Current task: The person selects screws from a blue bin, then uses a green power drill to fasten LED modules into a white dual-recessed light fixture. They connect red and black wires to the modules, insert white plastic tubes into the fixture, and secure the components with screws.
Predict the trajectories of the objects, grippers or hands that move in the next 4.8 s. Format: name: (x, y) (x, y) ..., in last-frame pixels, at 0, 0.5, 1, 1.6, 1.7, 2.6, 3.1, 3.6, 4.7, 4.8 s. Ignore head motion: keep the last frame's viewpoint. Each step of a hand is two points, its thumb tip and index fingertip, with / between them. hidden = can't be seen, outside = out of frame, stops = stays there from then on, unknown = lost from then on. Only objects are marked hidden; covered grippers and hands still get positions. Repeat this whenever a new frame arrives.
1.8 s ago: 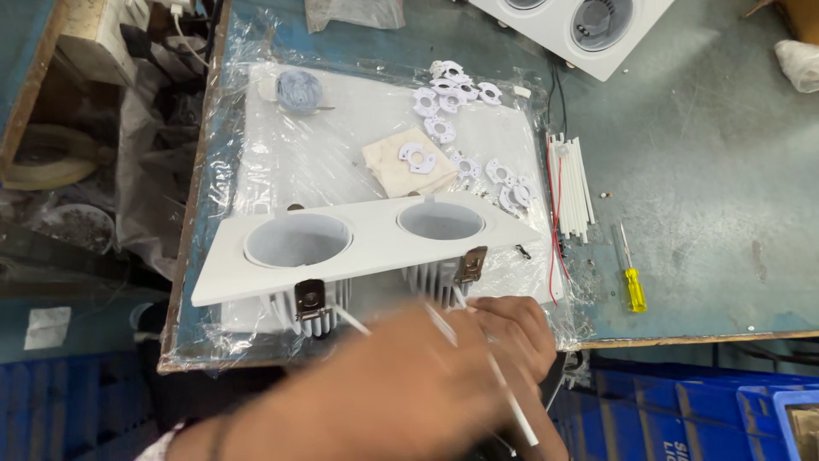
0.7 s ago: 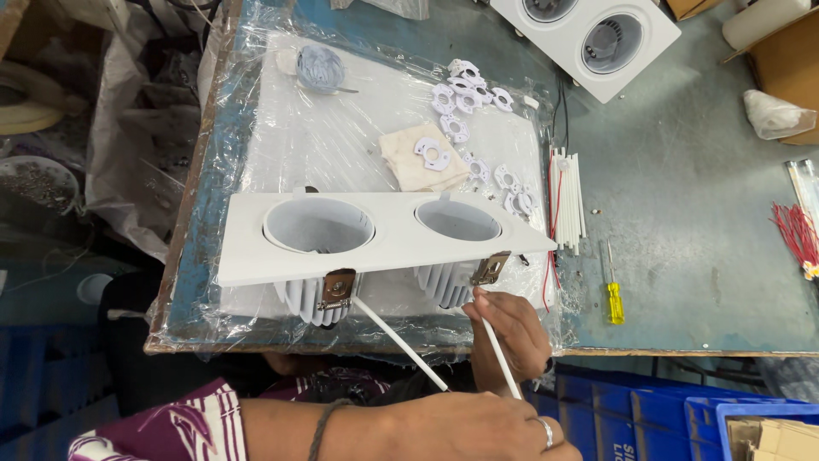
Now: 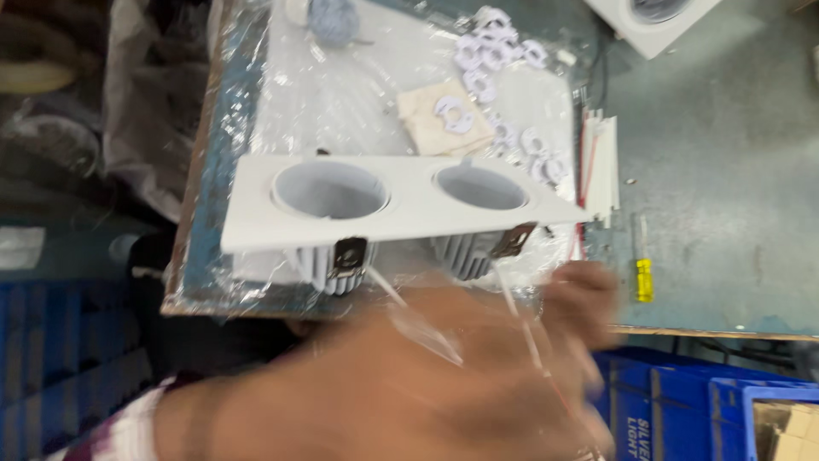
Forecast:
white dual-recessed light fixture: (407, 205) (420, 218) (432, 234) (432, 207) (427, 204) (434, 211) (431, 201) (433, 194) (422, 178) (420, 173)
left hand: (512, 401)/(531, 350) (308, 236)/(280, 143) (349, 396)/(305, 280) (355, 313)/(360, 239) (370, 305)/(380, 226) (366, 302)/(372, 222) (357, 299)/(363, 236) (361, 303)/(364, 241) (359, 292)/(367, 247) (355, 290)/(365, 249)
right hand: (548, 271)/(557, 266) (588, 232)/(620, 138) (568, 257)/(571, 176) (413, 224)/(387, 201) (425, 210)/(391, 179) (430, 217)/(393, 211) (412, 230)/(383, 223) (419, 222)/(404, 209) (405, 249)/(399, 208) (405, 246)/(400, 199)

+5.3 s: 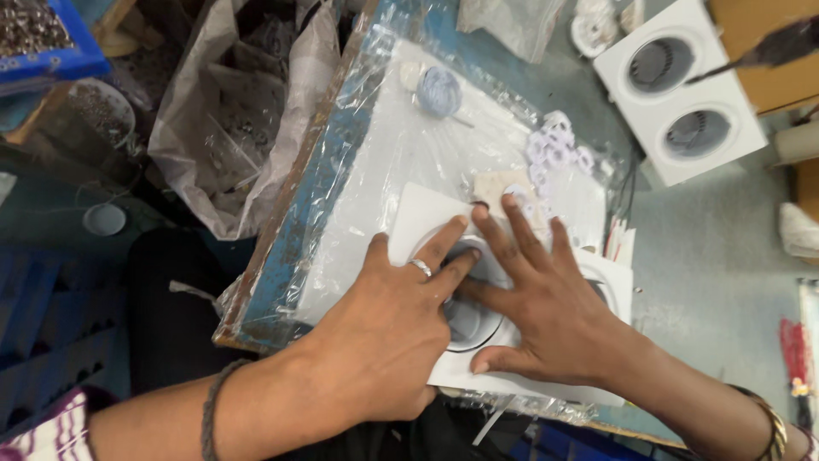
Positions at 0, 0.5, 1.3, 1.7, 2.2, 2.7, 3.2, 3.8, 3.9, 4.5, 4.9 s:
white dual-recessed light fixture: (518, 301) (516, 305) (516, 308) (478, 286) (449, 272) (439, 311) (446, 304) (448, 295) (452, 289) (468, 266) (466, 266)
left hand: (423, 386)/(422, 331) (421, 389)/(408, 340) (420, 379)/(424, 314) (379, 371)/(413, 275) (426, 364)/(453, 320) (457, 411)/(467, 340) (465, 429)/(482, 339) (463, 428)/(489, 344) (464, 424)/(489, 344) (467, 375)/(476, 325) (473, 374)/(483, 321)
right hand: (468, 367)/(462, 283) (455, 371)/(451, 316) (570, 304)/(591, 252) (538, 298)/(552, 265) (527, 302)/(543, 273) (525, 368)/(528, 356) (515, 381)/(494, 349) (514, 378)/(494, 353) (513, 375)/(498, 352) (529, 347)/(511, 332) (523, 340)/(508, 329)

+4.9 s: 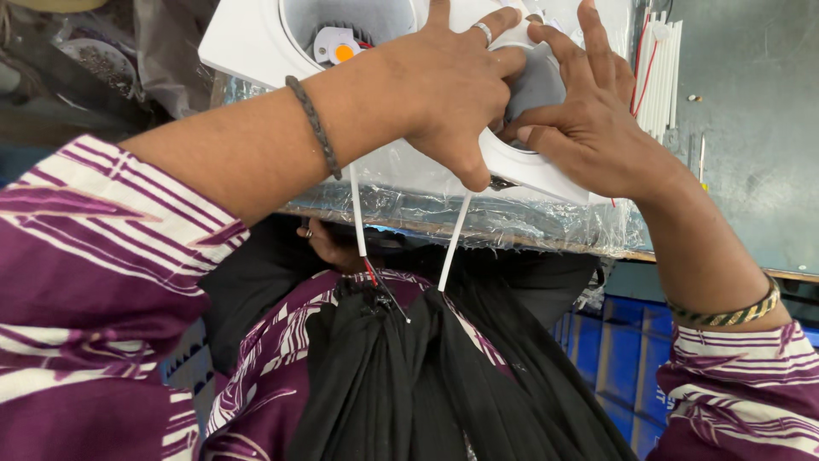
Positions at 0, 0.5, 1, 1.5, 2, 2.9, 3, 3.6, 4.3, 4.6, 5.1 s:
white dual-recessed light fixture: (435, 64) (430, 76) (415, 111) (418, 109) (423, 107) (425, 110) (423, 111) (426, 113) (418, 113) (406, 115) (390, 102)
left hand: (466, 179)/(472, 128) (453, 204)/(468, 139) (441, 218)/(452, 152) (454, 219)/(462, 157) (480, 221)/(472, 153) (486, 227)/(473, 146) (476, 226)/(477, 141) (469, 228)/(467, 159) (463, 225)/(461, 163) (462, 231)/(450, 164) (484, 237)/(470, 146)
right hand: (523, 138)/(509, 136) (514, 163)/(504, 158) (510, 181)/(484, 157) (519, 175)/(498, 160) (528, 166)/(521, 138) (504, 191)/(508, 167) (502, 191)/(507, 167) (513, 188)/(513, 151) (498, 185)/(513, 141) (588, 151)/(605, 112) (571, 151)/(582, 137)

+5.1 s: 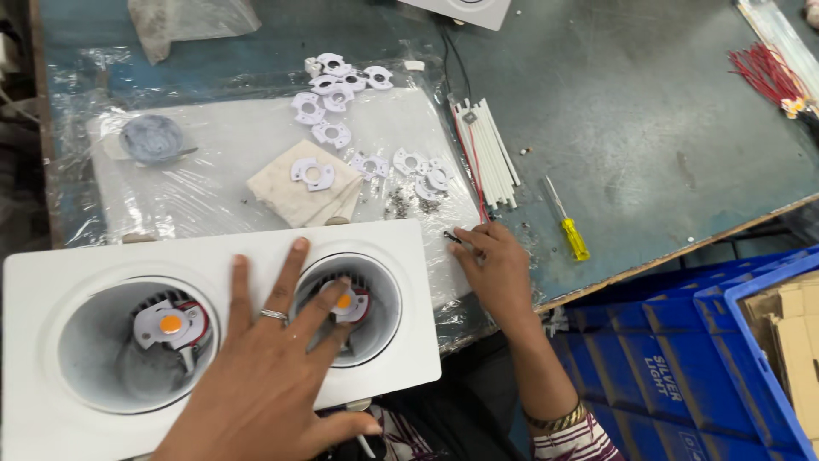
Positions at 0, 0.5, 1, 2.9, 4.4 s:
white dual-recessed light fixture: (250, 330) (263, 313) (263, 313) (278, 318) (281, 304)
small black clip: (452, 237) (405, 300) (383, 324) hidden hidden
left hand: (385, 421)/(346, 324) (374, 340)/(375, 306) (361, 350)/(366, 322) (341, 315)/(342, 305) (358, 308)/(353, 291)
right hand: (456, 248)/(460, 231) (433, 302)/(430, 290) (407, 324)/(401, 313) unknown

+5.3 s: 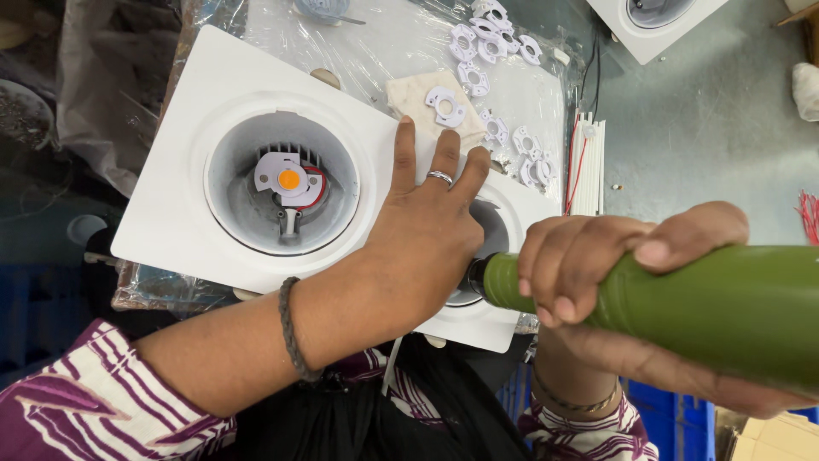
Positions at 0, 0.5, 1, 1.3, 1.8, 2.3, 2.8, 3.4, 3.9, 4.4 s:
white dual-recessed light fixture: (381, 211) (367, 219) (369, 216) (372, 215) (372, 216) (365, 216) (363, 219) (361, 217) (363, 217) (376, 199)
green power drill: (672, 302) (683, 274) (673, 291) (665, 287) (668, 265) (666, 260) (674, 294) (691, 286) (689, 241) hidden
left hand: (434, 252)/(433, 237) (422, 358)/(404, 271) (399, 357)/(401, 277) (400, 356)/(403, 276) (400, 364)/(401, 282) (396, 349)/(397, 281) (410, 345)/(408, 268) (405, 340)/(396, 277) (404, 329)/(397, 283) (411, 321)/(416, 268)
right hand: outside/(664, 257) outside/(742, 234) outside/(699, 263) outside/(706, 252) (792, 292)/(663, 245) outside/(605, 212) (724, 400)/(543, 239) outside/(696, 227) outside/(743, 184) (513, 399)/(506, 408)

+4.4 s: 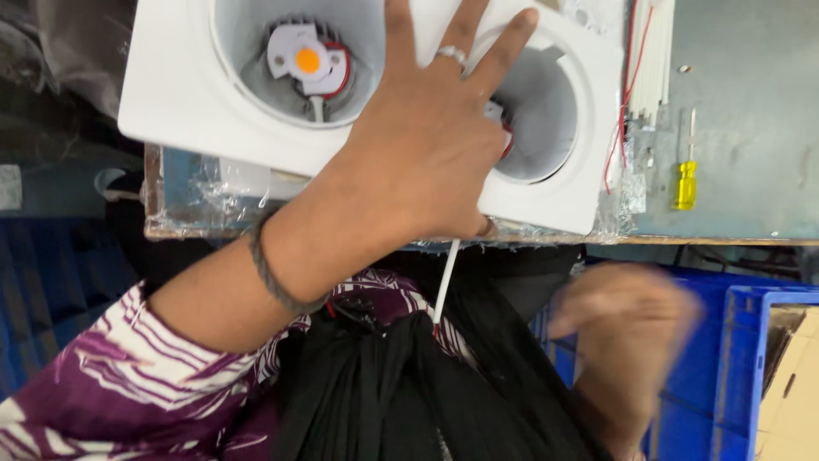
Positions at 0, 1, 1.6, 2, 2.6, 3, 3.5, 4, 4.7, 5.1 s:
white dual-recessed light fixture: (422, 83) (408, 93) (407, 102) (407, 101) (413, 99) (417, 95) (418, 87) (418, 69) (425, 81) (428, 77)
green power drill: hidden hidden outside hidden hidden hidden outside outside (769, 125) (782, 72)
left hand: (470, 220)/(472, 163) (461, 233)/(445, 173) (450, 226)/(446, 173) (443, 219)/(446, 172) (467, 230)/(455, 149) (474, 227)/(462, 147) (469, 221)/(484, 90) (448, 152)/(480, 59) (459, 157)/(485, 68) (462, 170)/(488, 70)
right hand: (586, 289)/(578, 299) (406, 301)/(387, 284) (380, 296)/(350, 276) (383, 292)/(360, 270) (497, 305)/(491, 294) outside outside outside (713, 156)/(744, 167) outside

